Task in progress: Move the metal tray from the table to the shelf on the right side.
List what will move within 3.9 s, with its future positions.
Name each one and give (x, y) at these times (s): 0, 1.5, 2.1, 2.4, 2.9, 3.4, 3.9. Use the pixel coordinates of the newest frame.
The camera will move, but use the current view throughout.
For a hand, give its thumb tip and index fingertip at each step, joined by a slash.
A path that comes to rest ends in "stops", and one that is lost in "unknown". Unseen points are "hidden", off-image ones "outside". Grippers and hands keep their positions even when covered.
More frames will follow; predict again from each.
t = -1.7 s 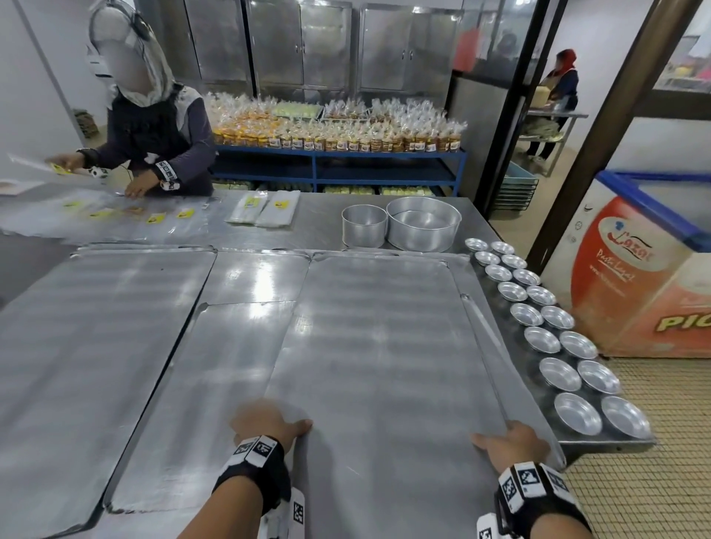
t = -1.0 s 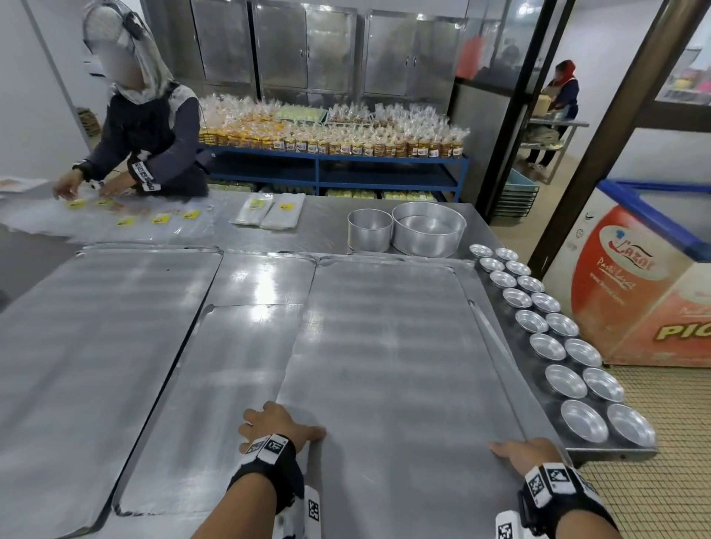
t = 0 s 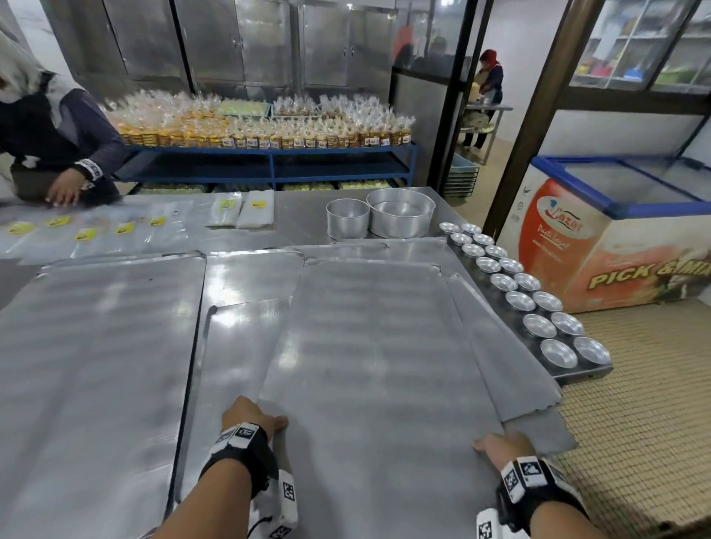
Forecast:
large flat metal tray: (378, 395) (359, 394) (360, 393) (343, 396) (276, 422) (256, 452) (275, 535)
left hand: (288, 423)/(259, 423) (260, 430)/(237, 435) (277, 420)/(246, 425) (255, 416)/(230, 416) (185, 423)/(166, 418) (167, 439)/(140, 443) (179, 484)/(144, 486)
right hand: (474, 452)/(491, 455) (456, 476)/(483, 477) (445, 452)/(478, 455) (423, 436)/(448, 447) (358, 498)/(394, 519) outside outside

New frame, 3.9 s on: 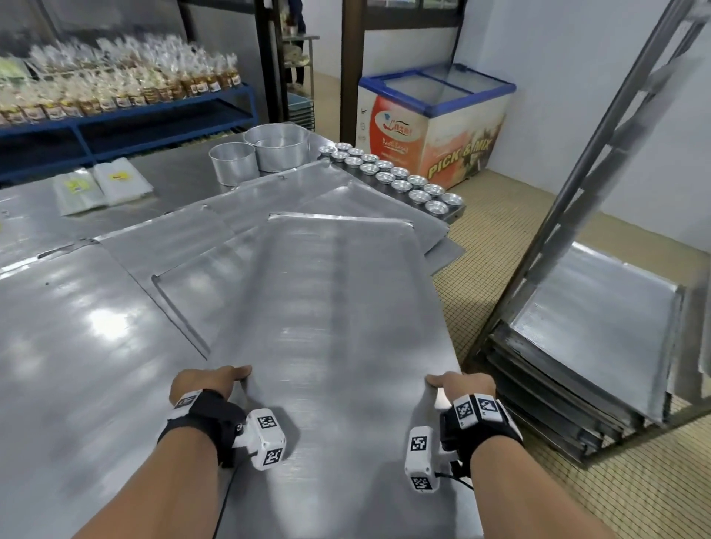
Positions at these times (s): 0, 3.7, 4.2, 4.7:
large flat metal tray: (342, 350) (659, 278) (663, 271) (674, 264)
left hand: (254, 367)/(223, 388) (560, 278)/(534, 282) (567, 272)/(543, 268) (576, 281)/(559, 273)

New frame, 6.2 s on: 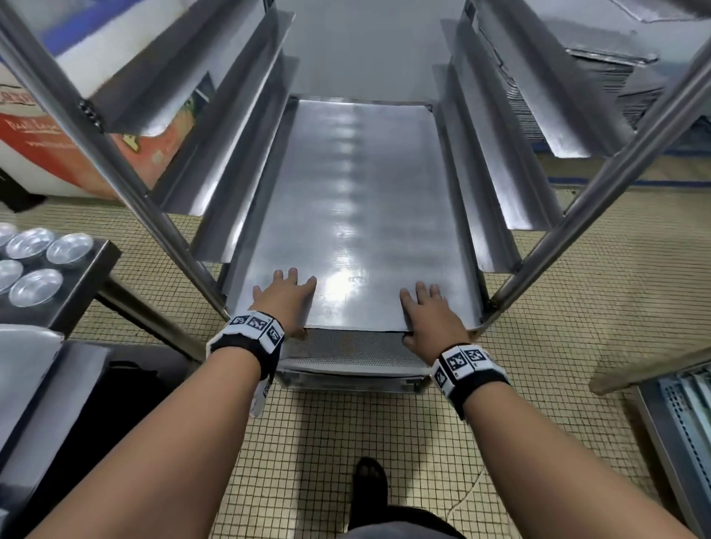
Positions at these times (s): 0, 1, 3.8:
left hand: (300, 334)/(310, 278) (267, 354)/(272, 311) outside
right hand: (406, 337)/(405, 287) (387, 348)/(390, 304) outside

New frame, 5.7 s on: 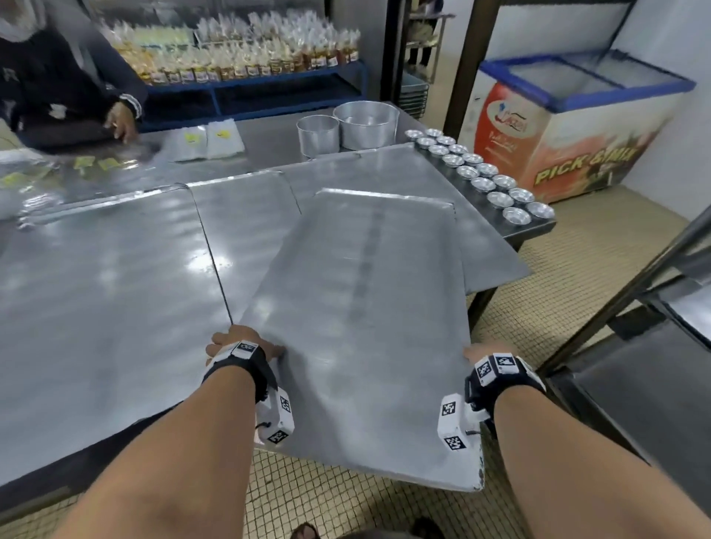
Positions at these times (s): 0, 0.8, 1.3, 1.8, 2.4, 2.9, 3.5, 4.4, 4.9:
large flat metal tray: (367, 317) (323, 321) (283, 366) (210, 403) (100, 414) (81, 361) (91, 320) (100, 311) (88, 320)
right hand: (468, 342)/(465, 344) (420, 349)/(434, 356) (378, 360)/(395, 357) (328, 375)/(347, 372) (225, 401)/(252, 398) (192, 353)/(220, 347) (194, 321)/(211, 321) (196, 304)/(216, 305) unknown

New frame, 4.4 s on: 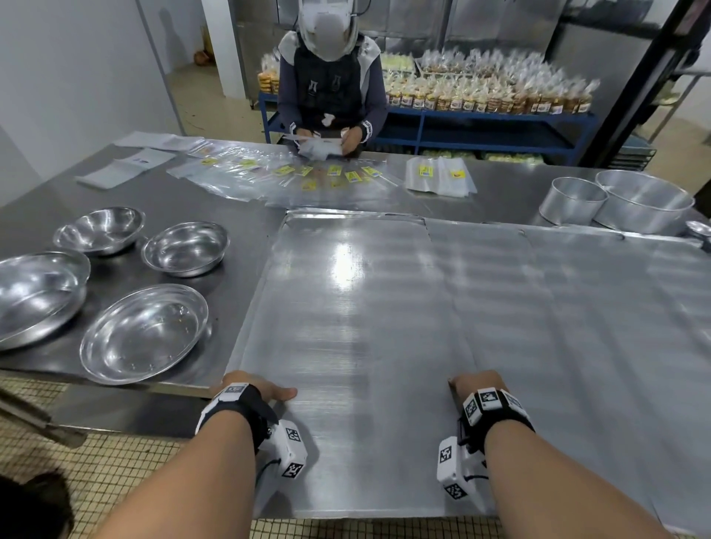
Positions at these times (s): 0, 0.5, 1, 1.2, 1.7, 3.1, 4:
large flat metal tray: (355, 339) (352, 350) (360, 351) (378, 347) (469, 394) hidden hidden

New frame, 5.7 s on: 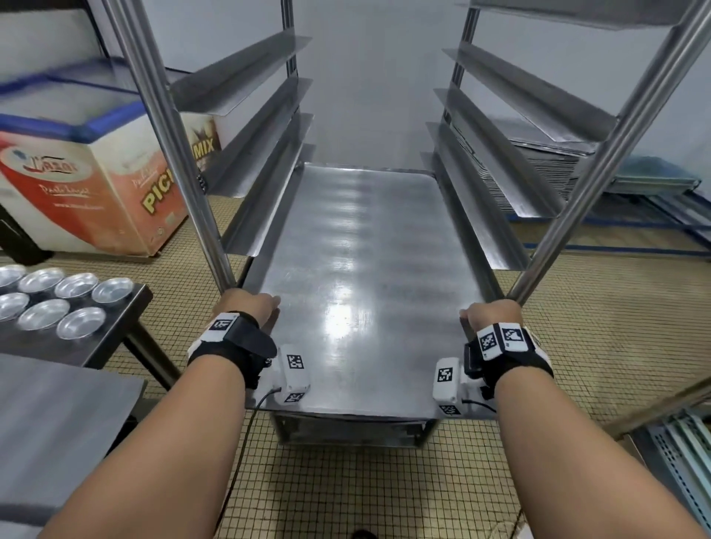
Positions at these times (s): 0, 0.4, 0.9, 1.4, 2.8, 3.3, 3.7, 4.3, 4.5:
large flat metal tray: (367, 272) (355, 290) (363, 281) (376, 225) (355, 243) hidden hidden hidden hidden
left hand: (279, 300)/(245, 307) (338, 405)/(299, 346) (313, 408)/(319, 333) (323, 335)/(327, 279) (91, 500)/(82, 483) outside outside outside outside
right hand: (468, 313)/(478, 321) (428, 365)/(453, 343) (436, 407)/(419, 348) (424, 335)/(413, 297) (249, 417)/(248, 406) outside outside outside outside

